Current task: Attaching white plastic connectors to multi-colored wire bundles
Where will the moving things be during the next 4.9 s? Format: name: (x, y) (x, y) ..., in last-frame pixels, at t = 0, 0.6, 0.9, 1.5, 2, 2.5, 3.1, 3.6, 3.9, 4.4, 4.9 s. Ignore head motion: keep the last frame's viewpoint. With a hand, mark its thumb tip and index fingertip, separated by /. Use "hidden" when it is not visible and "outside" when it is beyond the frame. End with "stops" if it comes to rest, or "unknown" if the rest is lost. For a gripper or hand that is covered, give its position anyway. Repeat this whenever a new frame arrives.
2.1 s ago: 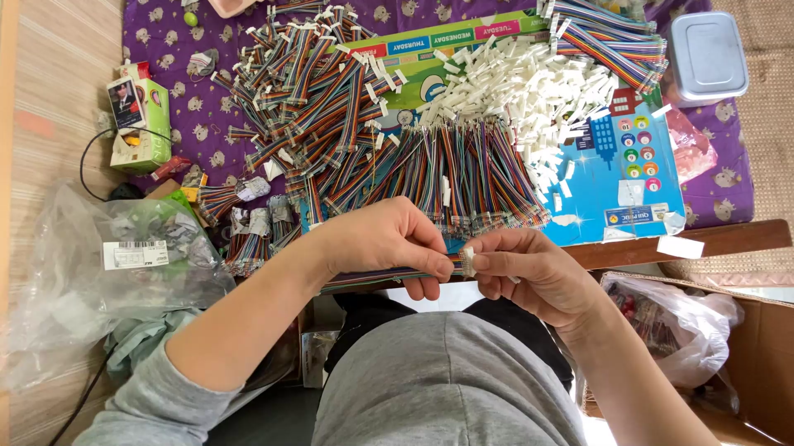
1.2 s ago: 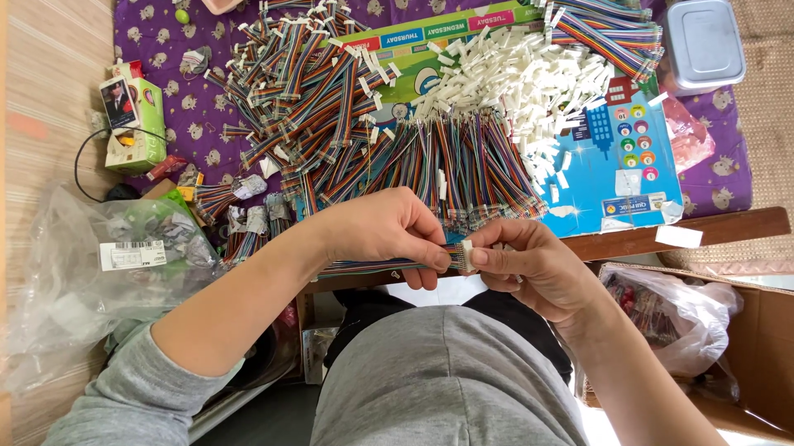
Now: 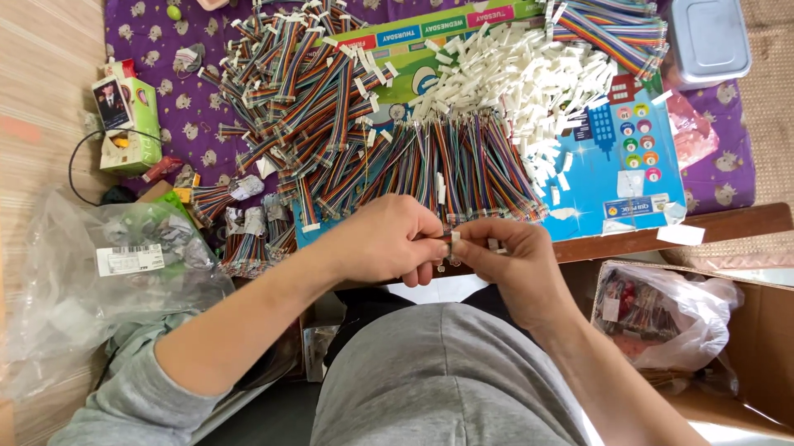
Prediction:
multi-colored ribbon cable: (391, 253) (348, 134) (306, 76) stops
multi-colored ribbon cable: hidden hidden hidden (437, 155) (440, 160) (418, 204) (418, 266) (406, 249) (394, 256) (383, 267) (383, 265)
white plastic connector: (455, 245) (411, 121) hidden hidden hidden hidden hidden hidden hidden hidden hidden
white plastic connector: hidden hidden hidden hidden hidden hidden hidden hidden (460, 212) (454, 235) (458, 243)
handful of white plastic connectors: hidden hidden hidden (495, 256) hidden hidden hidden (486, 227) (490, 235) (492, 252) (494, 259)
left hand: (443, 251)/(440, 276) (397, 147)/(399, 146) (411, 140)/(417, 124) (462, 209)/(455, 223) (467, 215)/(470, 223) (422, 152)/(433, 156) (458, 224)/(451, 230) (448, 208)/(451, 216) (445, 233)/(450, 241) (443, 252)/(442, 257) (442, 260)/(440, 266)
right hand: (450, 248)/(452, 238) (488, 196)/(489, 198) (448, 211)/(462, 214) (484, 214)/(467, 240) (454, 240)/(453, 267) (462, 265)/(452, 283) (456, 187)/(447, 200) (490, 211)/(463, 185) (466, 217)/(454, 200) (467, 238)/(456, 229) (468, 248)/(458, 237)

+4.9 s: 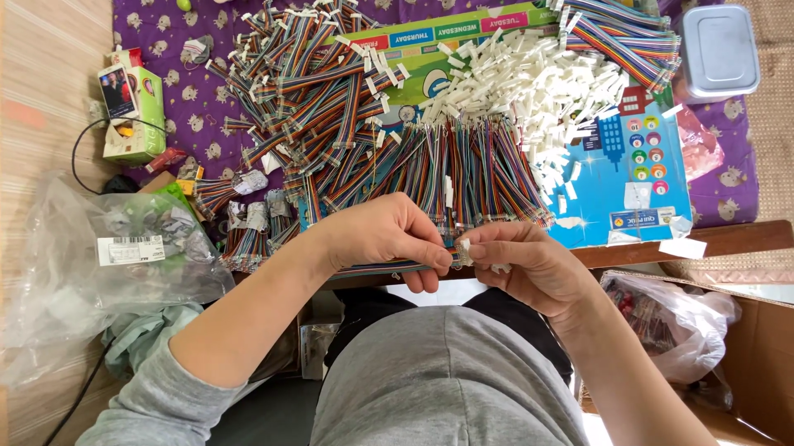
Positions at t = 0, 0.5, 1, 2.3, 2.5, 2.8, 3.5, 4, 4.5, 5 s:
multi-colored ribbon cable: (391, 268) (389, 268) (389, 266) (399, 252) (399, 250) (394, 251) (358, 143) (346, 54) stops
multi-colored ribbon cable: hidden hidden hidden hidden hidden hidden hidden hidden (448, 183) (476, 166)
white plastic connector: (465, 249) (465, 253) (461, 257) (460, 241) (459, 240) (452, 240) (423, 132) (382, 15) stops
left hand: (450, 265)/(448, 271) (446, 268)/(447, 272) (442, 265)/(444, 273) (447, 250)/(439, 273) (438, 257)/(429, 270) (440, 256)/(423, 276) (373, 150)/(372, 162) (432, 201)/(422, 211) (460, 207)/(448, 218) (477, 227)/(489, 225)
right hand: (475, 254)/(465, 243) (473, 257)/(460, 244) (463, 262)/(459, 249) (459, 246)/(458, 241) (455, 245)/(454, 239) (449, 243)/(451, 238) (460, 211)/(462, 220) (437, 207)/(442, 211) (471, 225)/(463, 241) (477, 238)/(466, 243)

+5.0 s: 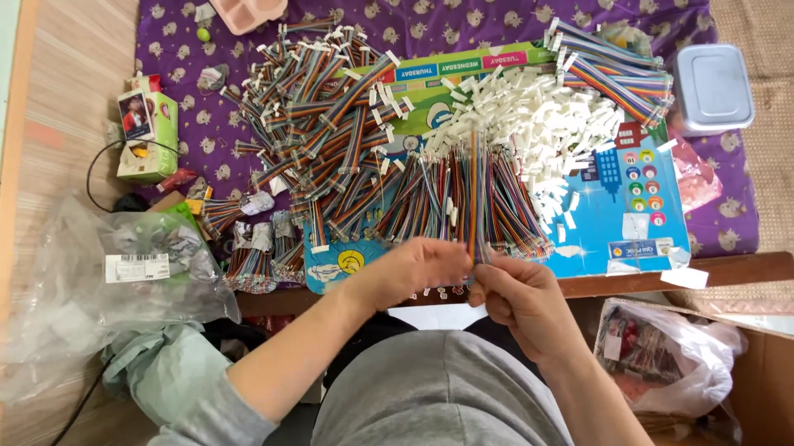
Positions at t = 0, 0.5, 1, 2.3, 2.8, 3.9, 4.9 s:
multi-colored ribbon cable: (478, 198) (445, 222) (441, 237) (430, 291) (427, 290) (405, 298) (397, 305)
left hand: (479, 258)/(491, 256) (453, 206)/(469, 210) (436, 177)/(453, 178) (471, 263)/(470, 263) (451, 259)/(450, 258) (457, 288)/(457, 291) (458, 299)/(458, 306)
right hand: (479, 268)/(468, 272) (459, 288)/(457, 296) (454, 306)/(464, 330) (472, 227)/(469, 247) (475, 227)/(482, 274) (467, 272)/(456, 257) (473, 285)/(465, 273)

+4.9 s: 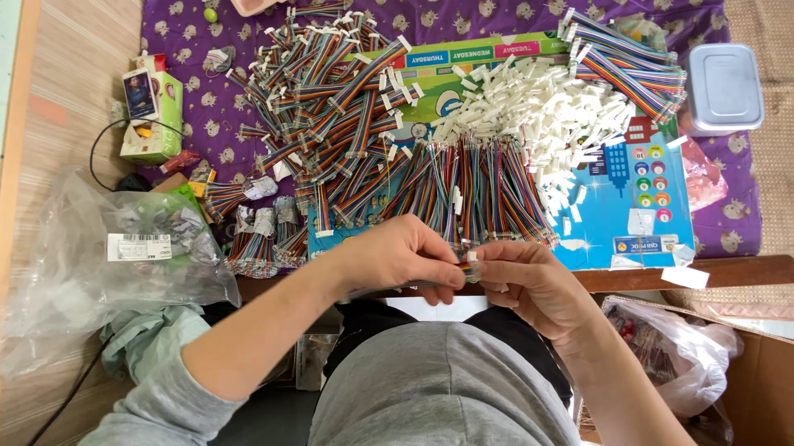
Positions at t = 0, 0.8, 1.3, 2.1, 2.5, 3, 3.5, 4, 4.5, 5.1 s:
multi-colored ribbon cable: (403, 287) (403, 281) (401, 277) (405, 272) (409, 262) (390, 237) (363, 104) stops
multi-colored ribbon cable: hidden hidden hidden hidden hidden hidden hidden (443, 201) (456, 228) (466, 205)
white plastic connector: (473, 263) (476, 272) (475, 269) (467, 268) (468, 257) (453, 230) (420, 89) stops
left hand: (465, 283)/(464, 290) (457, 284)/(457, 287) (456, 280)/(456, 284) (445, 276)/(448, 293) (459, 266)/(447, 287) (433, 246)/(430, 258) (447, 254)/(450, 235) (451, 223)/(468, 233) (454, 214)/(458, 216) (482, 254)/(493, 246)
right hand: (479, 272)/(471, 259) (483, 277)/(469, 258) (474, 276)/(469, 260) (462, 273)/(462, 263) (462, 264)/(463, 255) (465, 250)/(463, 244) (471, 249)/(475, 236) (462, 247)/(449, 253) (478, 287)/(484, 303) (475, 278)/(474, 283)

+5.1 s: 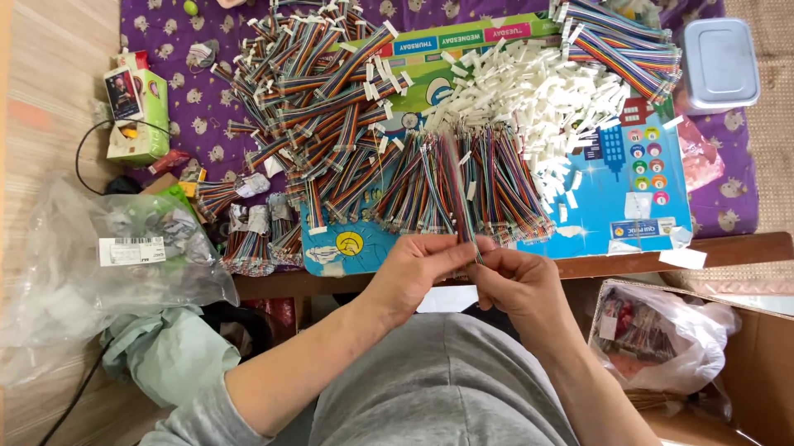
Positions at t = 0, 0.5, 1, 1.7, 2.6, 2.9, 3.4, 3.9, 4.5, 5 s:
multi-colored ribbon cable: (459, 198) (442, 211) (447, 275) (434, 298) (419, 287) (415, 278) (402, 280) stops
white plastic connector: hidden hidden hidden hidden (478, 256) (474, 255) (477, 259) (479, 266) (473, 272) (476, 275)
handful of white plastic connectors: hidden hidden (494, 254) hidden (502, 253) (488, 282) (507, 279) hidden hidden hidden
left hand: (477, 248)/(489, 239) (444, 178)/(460, 185) (485, 248)/(480, 252) (482, 260)/(474, 266) (466, 280)/(472, 279) (462, 269)/(468, 267) (462, 278)/(461, 280) (461, 283)/(458, 286) (456, 290)/(455, 291) (455, 290)/(456, 294)
right hand: (471, 271)/(470, 276) (468, 277)/(472, 288) (481, 211)/(468, 221) (489, 217)/(473, 227) (481, 247)/(474, 233) (476, 256)/(472, 252) (488, 263)/(475, 250) (489, 269)/(479, 254) (482, 273)/(470, 263) (478, 274)/(471, 269)

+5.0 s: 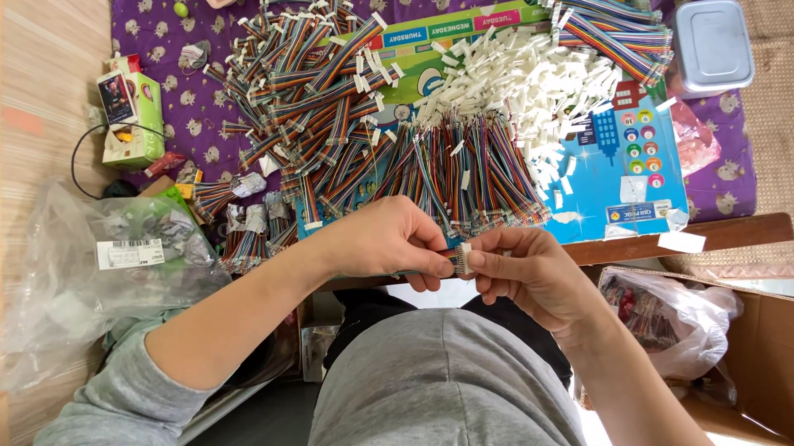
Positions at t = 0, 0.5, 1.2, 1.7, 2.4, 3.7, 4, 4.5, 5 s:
multi-colored ribbon cable: (392, 270) (399, 258) (357, 177) (306, 98) stops
multi-colored ribbon cable: hidden hidden hidden (440, 191) (485, 193) (473, 160) (453, 192) (449, 208) (454, 256)
white plastic connector: (466, 258) (467, 248) (389, 137) (349, 78) stops
left hand: (447, 274)/(448, 277) (443, 262)/(445, 276) (405, 184)/(416, 188) (416, 213)/(411, 223) (395, 204)/(390, 172) (482, 234)/(499, 210) (470, 177)/(482, 195) (440, 128)/(457, 133) (487, 232)/(480, 238)
right hand: (470, 258)/(463, 254) (465, 256)/(462, 247) (468, 211)/(467, 210) (457, 228)/(468, 238) (522, 218)/(508, 234) (476, 230)/(468, 237) (463, 258)/(468, 275) (462, 288)/(454, 291) (493, 185)/(470, 202)

